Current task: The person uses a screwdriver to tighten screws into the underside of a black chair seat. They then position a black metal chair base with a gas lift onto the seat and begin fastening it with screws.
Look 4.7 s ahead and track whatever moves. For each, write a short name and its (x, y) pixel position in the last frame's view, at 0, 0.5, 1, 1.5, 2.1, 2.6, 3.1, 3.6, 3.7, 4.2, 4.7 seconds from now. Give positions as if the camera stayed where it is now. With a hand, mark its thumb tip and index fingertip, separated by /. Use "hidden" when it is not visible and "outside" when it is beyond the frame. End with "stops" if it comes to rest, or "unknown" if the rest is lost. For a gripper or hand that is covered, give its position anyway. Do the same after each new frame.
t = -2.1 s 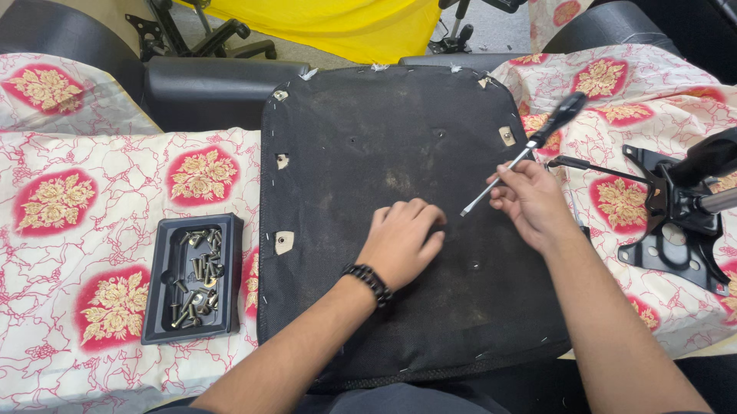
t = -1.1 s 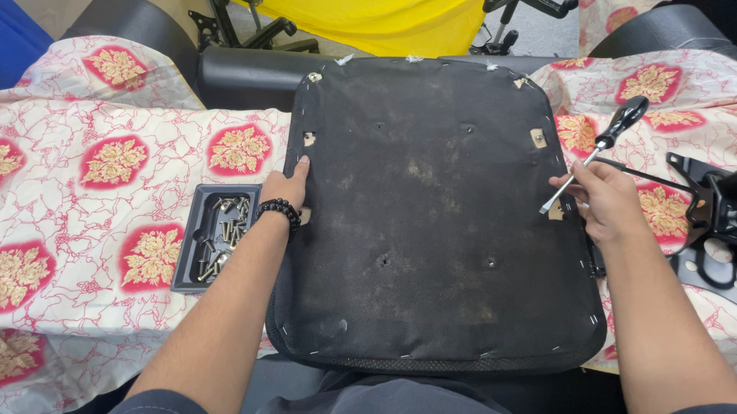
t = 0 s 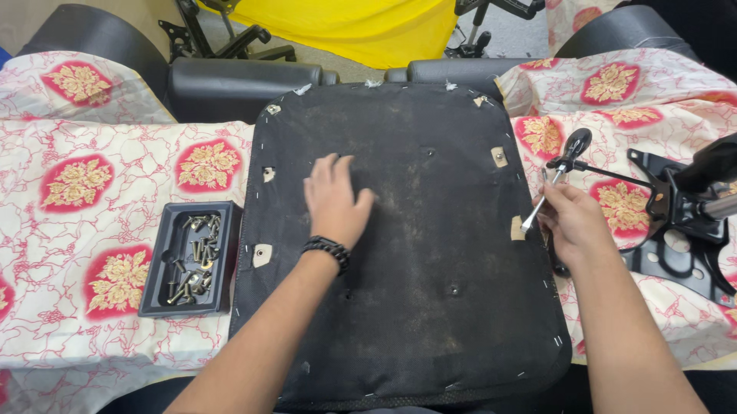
black-handled screwdriver: (558, 176) (601, 134) (604, 118) (593, 114) (548, 97) (541, 95) (555, 96) (552, 97) (552, 96) (547, 90) (556, 82)
left hand: (365, 194)/(345, 159) (483, 175)/(482, 160) (484, 163)/(488, 157) (484, 162)/(489, 154) (496, 156)/(494, 152) (492, 152)/(489, 149) (495, 152)/(491, 148) (498, 153)/(495, 142) (499, 151)/(498, 143) (490, 151)/(490, 148) (493, 151)/(491, 148)
right hand: (549, 187)/(544, 192) (550, 142)/(561, 143) (552, 130)/(560, 128) (542, 127)/(552, 127) (509, 120)/(517, 135) (503, 125)/(509, 138) (511, 124)/(523, 126) (509, 126)/(518, 131) (509, 127)/(520, 129) (505, 127)/(514, 132) (557, 67)/(568, 61)

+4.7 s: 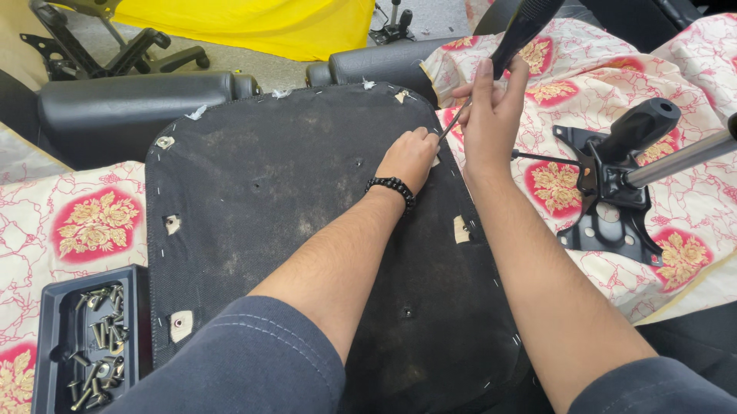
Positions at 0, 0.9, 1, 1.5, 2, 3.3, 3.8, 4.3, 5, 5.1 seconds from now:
black-handled screwdriver: (488, 77) (481, 72) (480, 73) (476, 78) (472, 82) (466, 84) (469, 86) (481, 84) (488, 82) (488, 81)
left hand: (435, 151)/(432, 147) (436, 148)/(433, 143) (438, 148)/(434, 142) (441, 152)/(433, 145) (436, 153)/(429, 147) (432, 158)/(424, 143) (434, 159)/(427, 144) (434, 156)/(430, 145) (418, 156)/(423, 148) (426, 160)/(430, 149)
right hand: (487, 62)/(498, 52) (484, 72)/(485, 59) (487, 74)/(481, 59) (491, 74)/(479, 58) (487, 75)/(473, 63) (484, 75)/(474, 59) (472, 81)/(475, 58) (488, 75)/(495, 54) (496, 70)/(502, 49) (494, 70)/(491, 49)

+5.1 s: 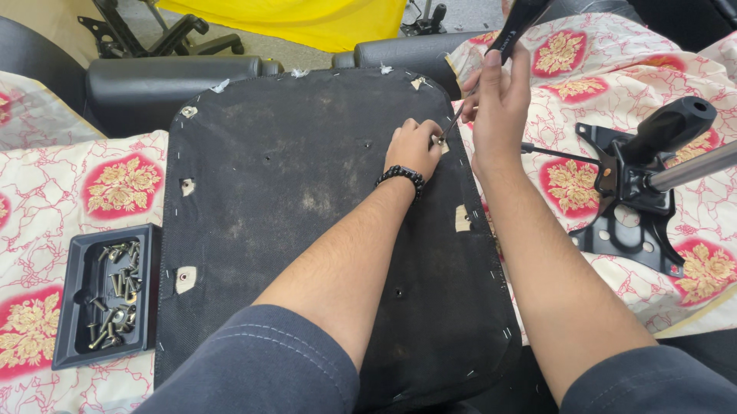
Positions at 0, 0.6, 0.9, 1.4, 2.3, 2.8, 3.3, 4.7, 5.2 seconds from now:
black-handled screwdriver: (492, 63) (494, 66) (490, 68) (470, 72) (491, 58) (433, 120) (394, 170) stops
left hand: (435, 147)/(439, 136) (446, 139)/(442, 137) (445, 145)/(444, 138) (446, 144)/(438, 135) (445, 150)/(440, 136) (364, 120)/(365, 110) (389, 154)/(370, 125) (384, 158)/(375, 139) (395, 170)/(377, 137)
right hand: (496, 50)/(498, 32) (501, 61)/(504, 59) (509, 63)/(494, 46) (493, 62)/(475, 50) (492, 56)/(499, 45) (430, 115)/(435, 118) (446, 134)/(463, 133) (443, 137)/(455, 129) (444, 135)/(460, 136)

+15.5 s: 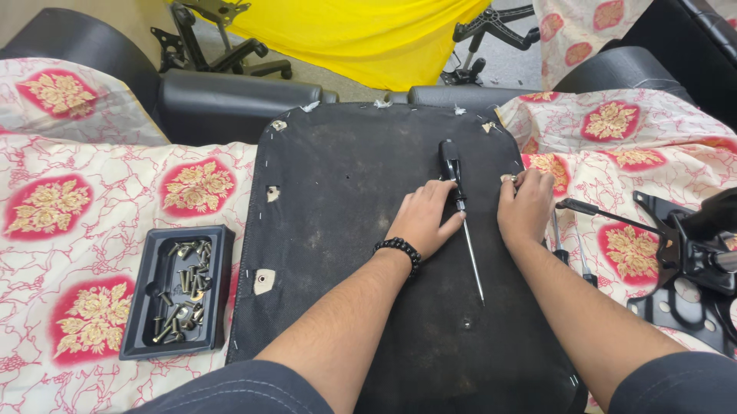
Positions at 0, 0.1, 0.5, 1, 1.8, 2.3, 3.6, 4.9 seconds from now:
left hand: (463, 215)/(454, 184) (458, 228)/(454, 195) (450, 245)/(447, 215) (448, 244)/(445, 214) stops

